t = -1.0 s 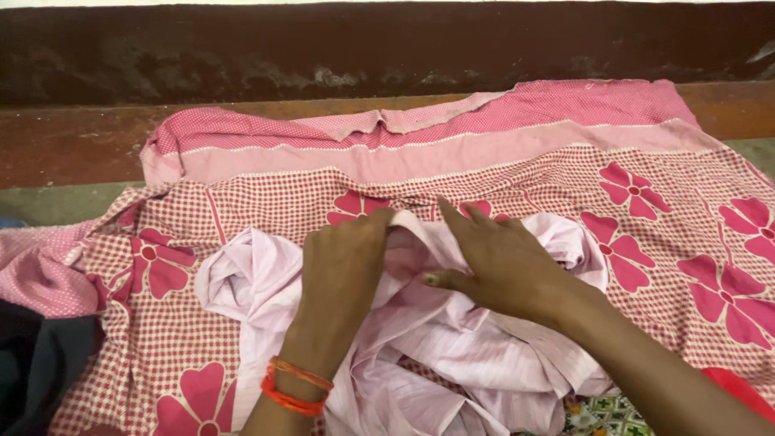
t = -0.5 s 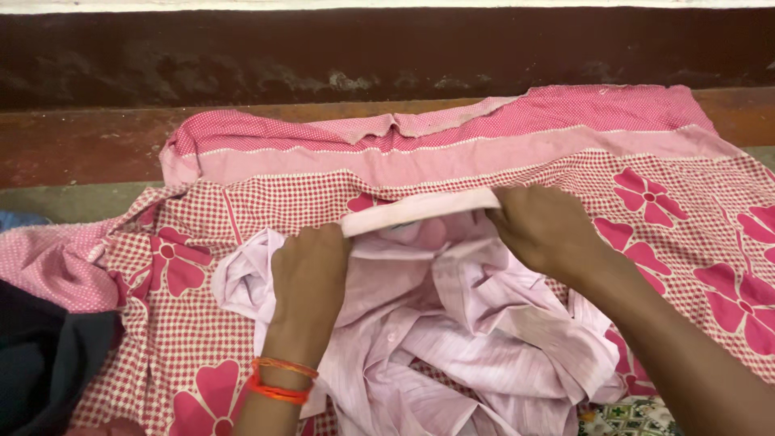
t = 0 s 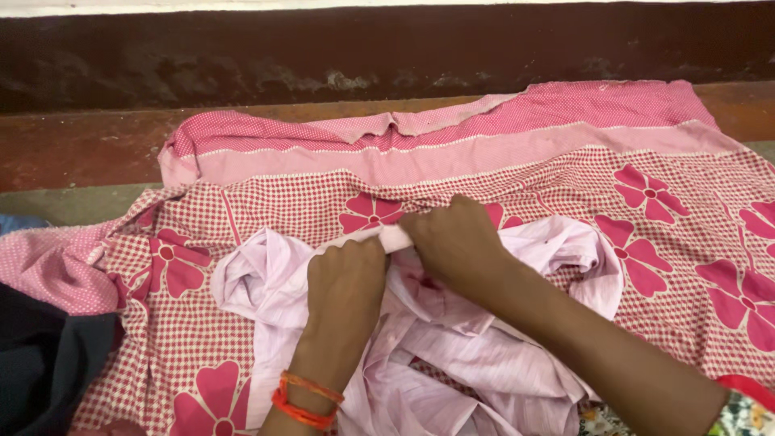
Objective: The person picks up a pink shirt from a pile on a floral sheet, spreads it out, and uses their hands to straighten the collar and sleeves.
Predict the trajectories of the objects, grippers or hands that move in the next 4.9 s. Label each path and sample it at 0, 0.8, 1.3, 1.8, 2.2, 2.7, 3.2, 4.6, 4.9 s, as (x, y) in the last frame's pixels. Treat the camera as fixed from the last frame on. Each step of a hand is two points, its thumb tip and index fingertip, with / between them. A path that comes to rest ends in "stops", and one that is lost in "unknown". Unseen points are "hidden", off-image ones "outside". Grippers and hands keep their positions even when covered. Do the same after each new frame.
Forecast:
light pink button-up shirt: (434, 327) (434, 329) (430, 327) (484, 295) (472, 232) (433, 204) (436, 197) (447, 183) (447, 183)
pink floral checked sheet: (430, 188) (430, 188) (430, 188) (430, 188) (430, 188) (430, 188) (430, 188) (525, 173) (529, 196)
left hand: (376, 260)/(374, 261) (422, 270)/(387, 213) (408, 286)/(402, 245) (311, 268)/(317, 239) (278, 222)/(288, 219) (339, 191)/(340, 164) (362, 187)/(357, 166) (272, 182)/(262, 156) (215, 190)/(185, 175)
right hand: (415, 258)/(414, 236) (428, 235)/(415, 205) (499, 261)/(478, 245) (646, 204)/(633, 186) (617, 192)/(609, 199) (514, 177)/(514, 168) (475, 184)/(474, 163) (555, 163)/(554, 151) (591, 198)/(616, 175)

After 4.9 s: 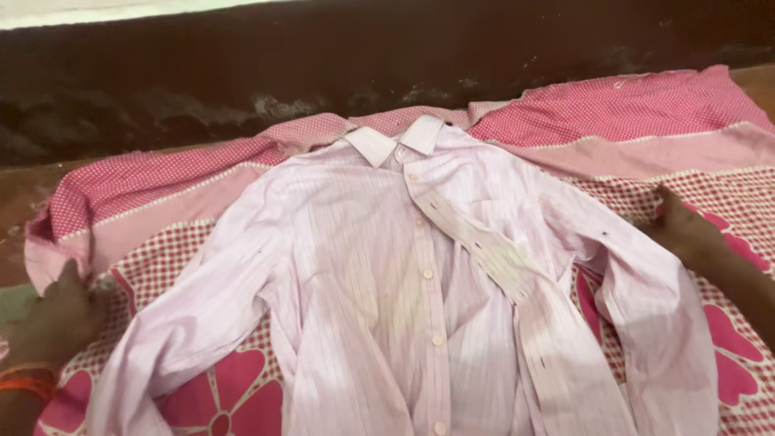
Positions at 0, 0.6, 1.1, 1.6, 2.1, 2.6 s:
light pink button-up shirt: (418, 309) (418, 309) (454, 331) (428, 385) outside (438, 366)
pink floral checked sheet: (587, 297) (638, 189) (627, 308) stops
left hand: (109, 279)/(67, 261) (84, 232)/(18, 229) (306, 256)/(284, 215) (168, 376)/(123, 364) (78, 293)/(83, 313) (325, 368)/(304, 373)
right hand: (629, 226)/(656, 191) (658, 149)/(708, 128) (559, 234)/(560, 196) (636, 276)/(646, 280) (730, 160)/(751, 105) (552, 346)/(576, 291)

